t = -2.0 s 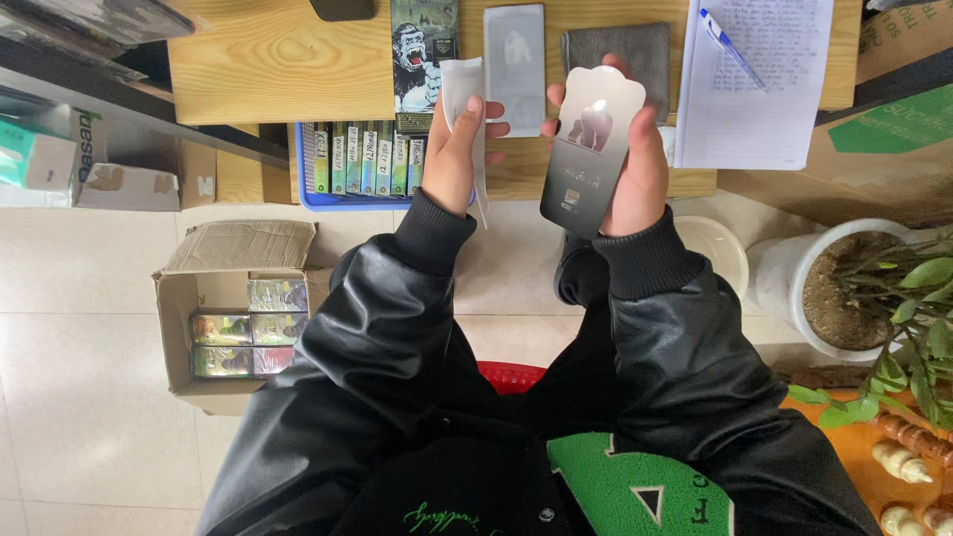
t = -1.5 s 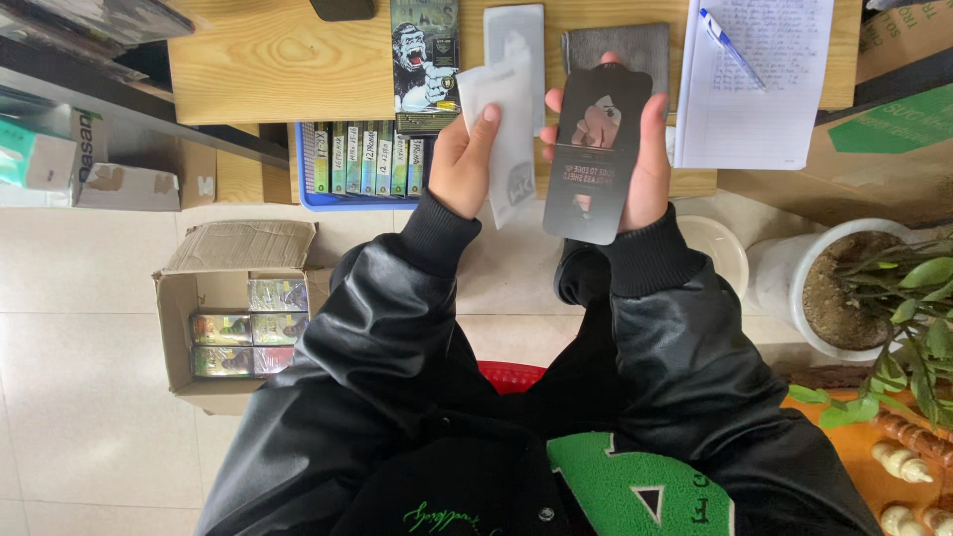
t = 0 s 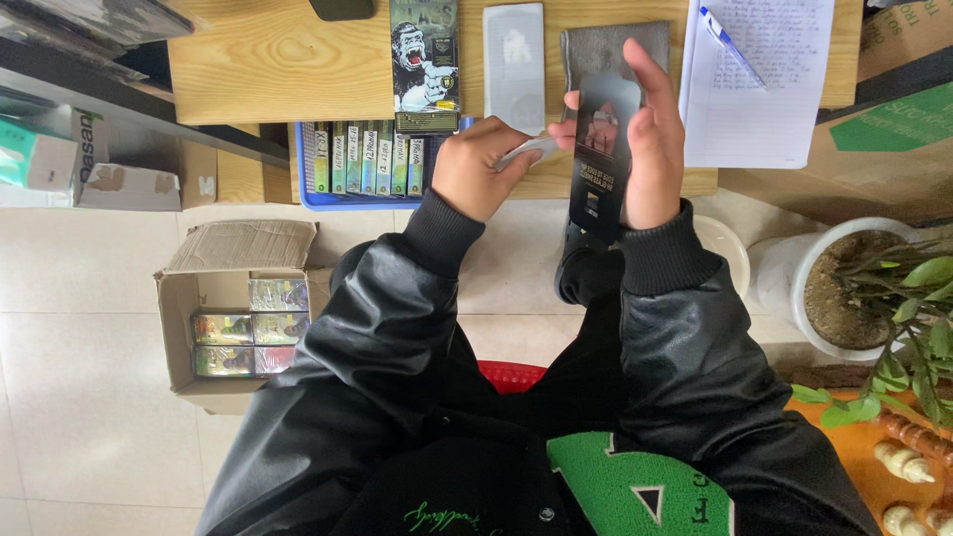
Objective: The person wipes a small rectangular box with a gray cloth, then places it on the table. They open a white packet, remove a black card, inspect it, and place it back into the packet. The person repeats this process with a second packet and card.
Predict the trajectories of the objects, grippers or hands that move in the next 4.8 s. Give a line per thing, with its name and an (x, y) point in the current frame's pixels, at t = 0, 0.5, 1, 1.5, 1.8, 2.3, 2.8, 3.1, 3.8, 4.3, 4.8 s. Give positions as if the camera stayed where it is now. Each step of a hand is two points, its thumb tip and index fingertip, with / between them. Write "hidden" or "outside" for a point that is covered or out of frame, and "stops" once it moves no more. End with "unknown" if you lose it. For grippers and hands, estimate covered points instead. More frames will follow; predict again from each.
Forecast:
black screen protector card with gorilla print: (603, 156) (601, 155) (651, 106) (621, 113) (619, 115) (615, 116) (596, 127) (558, 120) hidden hidden hidden
white translucent packet: (524, 150) (523, 148) (527, 149) (527, 150) (530, 151) (528, 155) (533, 160) (527, 176) (536, 179) stops
left hand: (536, 158)/(532, 153) (542, 156)/(540, 145) (535, 147)/(534, 149) (539, 154)/(537, 152) (538, 154)/(536, 152) (541, 156)/(542, 152) (551, 163)/(553, 158) (546, 152)/(503, 175) (555, 151)/(544, 138) (553, 153)/(542, 143) (554, 160)/(543, 154)
right hand: (642, 121)/(626, 55) (647, 115)/(620, 58) (753, 88)/(721, 52) (720, 79)/(691, 70) (712, 82)/(690, 73) (695, 81)/(688, 79) (625, 100)/(661, 74) (574, 125)/(600, 66) (554, 154)/(554, 109) (556, 158)/(558, 127) (552, 155)/(556, 134)

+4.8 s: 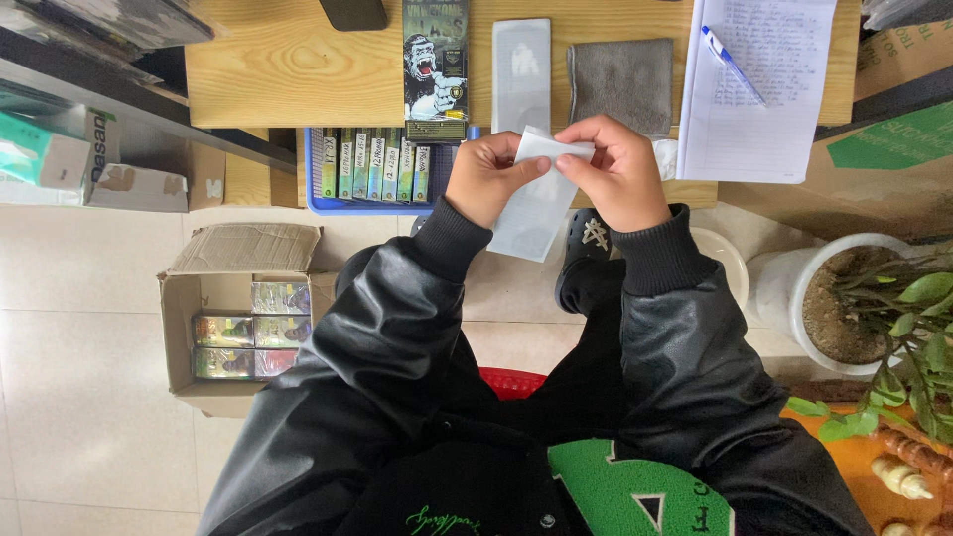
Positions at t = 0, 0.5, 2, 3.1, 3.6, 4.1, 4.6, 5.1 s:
white translucent packet: (539, 194) (509, 156) (565, 177) (491, 103) (425, 64) (423, 60) (419, 53) (427, 52)
white translucent packet: (521, 77) (521, 77) (521, 77) (521, 77) (521, 77) (521, 77) (505, 86) (542, 88)
left hand: (558, 169)/(547, 164) (495, 117)/(495, 121) (558, 167)/(544, 181) (455, 85)/(454, 127) (417, 102)/(392, 52) (446, 107)/(420, 89) (461, 106)/(417, 62) (489, 118)/(475, 91)
right hand: (556, 165)/(561, 145) (503, 221)/(508, 216) (596, 116)/(593, 128) (515, 180)/(508, 199) (537, 162)/(534, 179) (533, 138)/(551, 153) (538, 132)/(545, 153) (582, 135)/(576, 151)

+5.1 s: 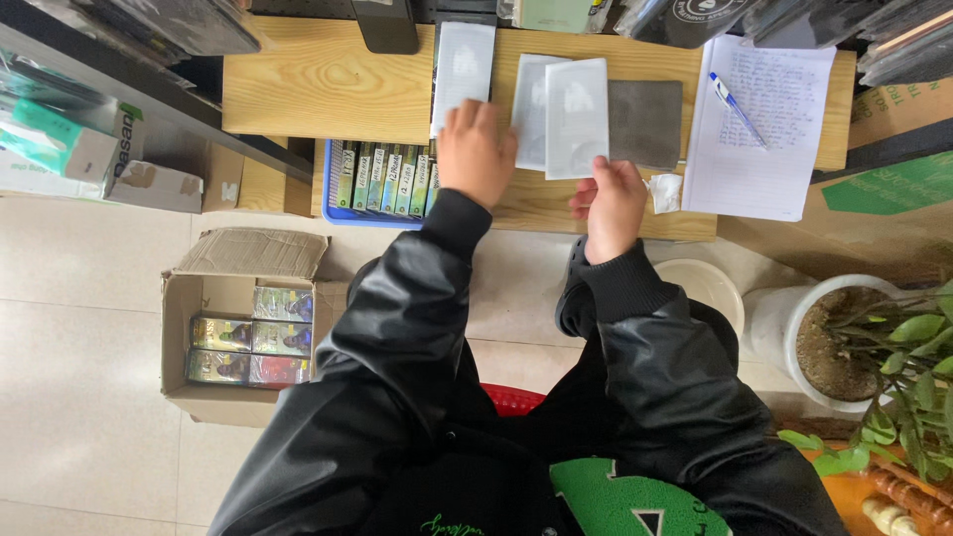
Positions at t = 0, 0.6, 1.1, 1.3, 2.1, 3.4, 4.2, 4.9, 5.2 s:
white translucent packet: (576, 119) (602, 115) (531, 133) (549, 150) (557, 153) (538, 164) (607, 246) (577, 221) (576, 217)
black screen protector card with gorilla print: hidden hidden hidden hidden (555, 135) (534, 135) (648, 178) (670, 170) (653, 181)
left hand: (514, 143)/(502, 118) (533, 179)/(545, 137) (478, 105)/(569, 109) (495, 117)/(584, 135) (502, 120)/(593, 158) (487, 115)/(572, 142) (592, 200)/(643, 242) (582, 179)/(599, 176) (581, 179)/(602, 180)
right hand: (602, 165)/(596, 180) (620, 167)/(613, 181) (554, 199)/(559, 215) (538, 211)/(535, 230) (534, 218)/(538, 218) (568, 202)/(559, 198) (708, 133)/(698, 134) (777, 130)/(689, 99) (744, 137)/(658, 110)

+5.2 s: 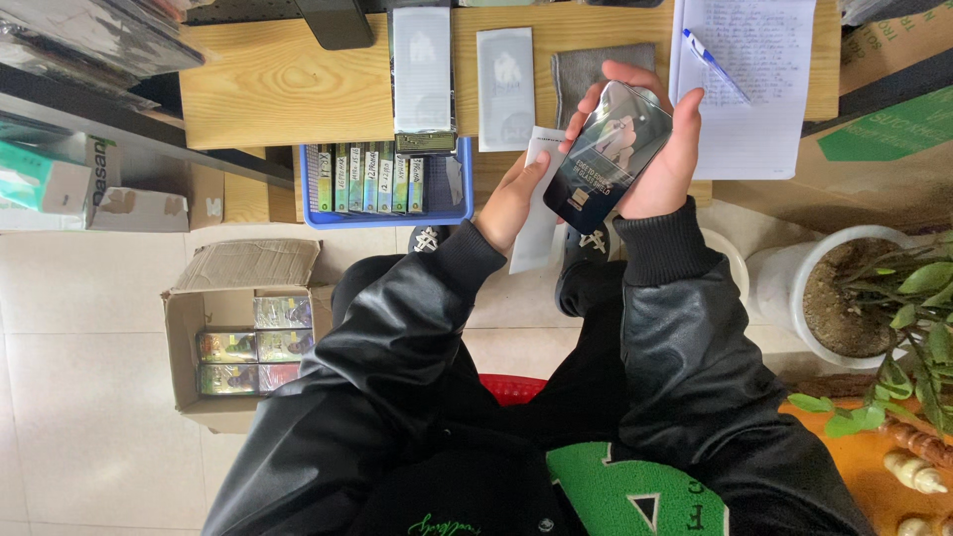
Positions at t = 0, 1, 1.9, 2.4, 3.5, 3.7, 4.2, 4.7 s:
white translucent packet: (536, 203) (539, 213) (539, 213) (539, 212) (538, 197) (525, 185) (507, 177) (440, 129)
black screen protector card with gorilla print: (610, 156) (608, 175) (608, 175) (608, 174) (543, 197) (529, 182) (509, 176) (442, 133)
left hand: (547, 159)/(571, 158) (567, 174)/(580, 140) (569, 178)/(587, 153) (566, 177)/(589, 164) (513, 141)/(588, 162) (489, 129)/(572, 138) (460, 120)/(517, 115) (383, 92)/(462, 83)
right hand: (699, 100)/(609, 79) (696, 127)/(602, 106) (698, 123)/(605, 106) (694, 122)/(601, 104) (590, 114)/(550, 111) (585, 149)/(564, 90) (524, 216)/(496, 155) (457, 282)/(430, 231)

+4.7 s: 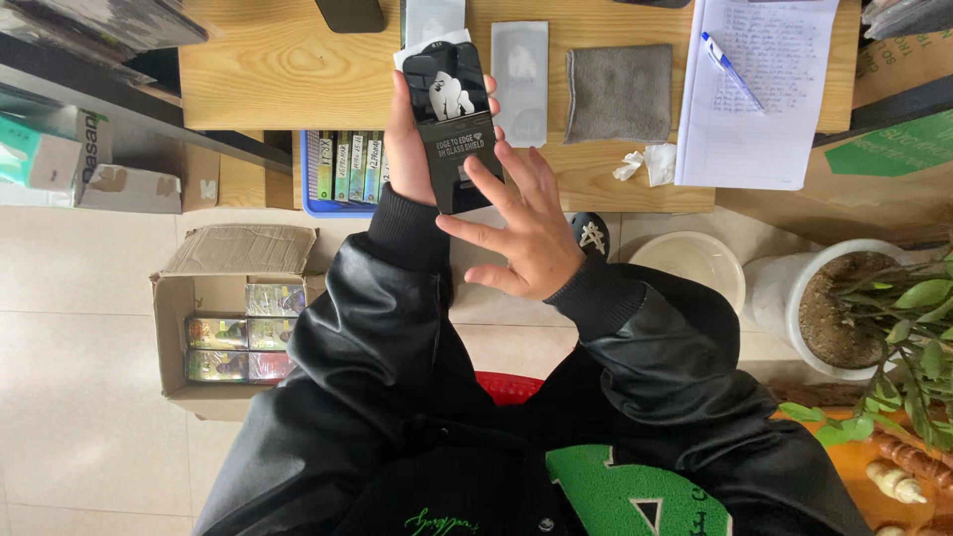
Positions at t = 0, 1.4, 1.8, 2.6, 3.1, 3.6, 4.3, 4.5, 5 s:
white translucent packet: (453, 122) (471, 142) (506, 183) (486, 160) (507, 181) (523, 202) (523, 176) (524, 177) (483, 149)
black screen protector card with gorilla print: (454, 127) (474, 138) (517, 180) (488, 146) (516, 176) (542, 202) (528, 170) (527, 170) (478, 130)
left hand: (395, 81)/(477, 76) (422, 86)/(501, 94) (496, 117)/(553, 112) (440, 89)/(514, 108) (477, 114)/(551, 110) (538, 153)/(575, 184) (490, 126)/(564, 130) (490, 123)/(557, 133) (433, 93)/(504, 80)
right hand: (464, 282)/(439, 227) (473, 273)/(443, 220) (519, 225)/(493, 155) (499, 270)/(474, 195) (506, 244)/(479, 173) (561, 198)/(544, 120) (573, 172)/(575, 97) (572, 180)/(571, 100) (532, 227)/(512, 148)

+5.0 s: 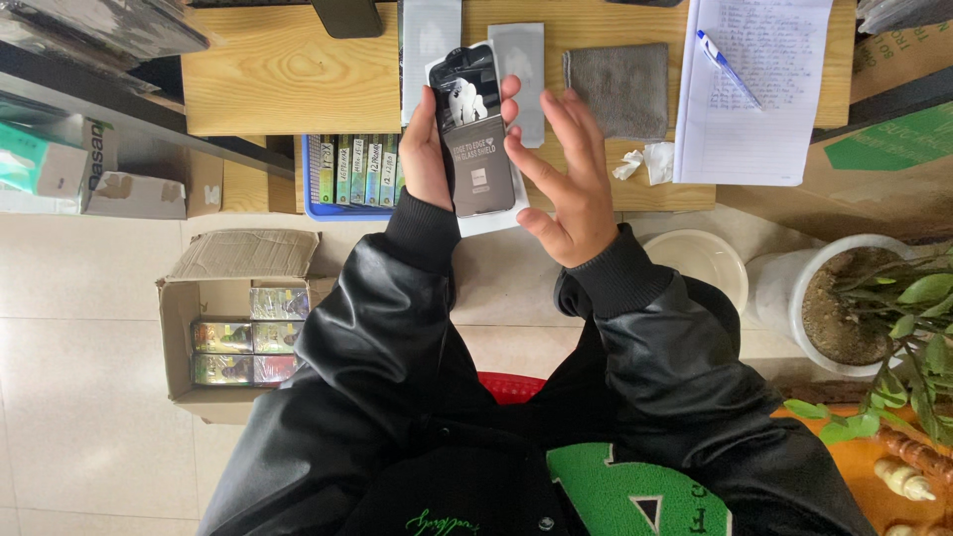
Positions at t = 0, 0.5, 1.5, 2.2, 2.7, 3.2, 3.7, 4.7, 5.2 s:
white translucent packet: (479, 149) (447, 138) (461, 146) (474, 156) (513, 180) (526, 171) (504, 164) (518, 188) (519, 186)
black screen protector card with gorilla print: (474, 131) (438, 114) (451, 117) (474, 129) (535, 171) (545, 179) (595, 166) (589, 182) (593, 168)
left hand: (429, 95)/(499, 81) (378, 83)/(407, 46) (390, 87)/(428, 56) (422, 90)/(450, 53) (523, 144)/(541, 88) (575, 206)/(552, 102) (529, 155)/(518, 86) (541, 167)/(539, 177) (548, 167)/(552, 141)
right hand: (528, 225)/(507, 147) (516, 248)/(488, 179) (532, 232)/(510, 166) (507, 265)/(478, 210) (558, 204)/(526, 159) (562, 152)/(569, 95) (659, 116)/(611, 75) (657, 143)/(594, 101) (663, 118)/(608, 80)

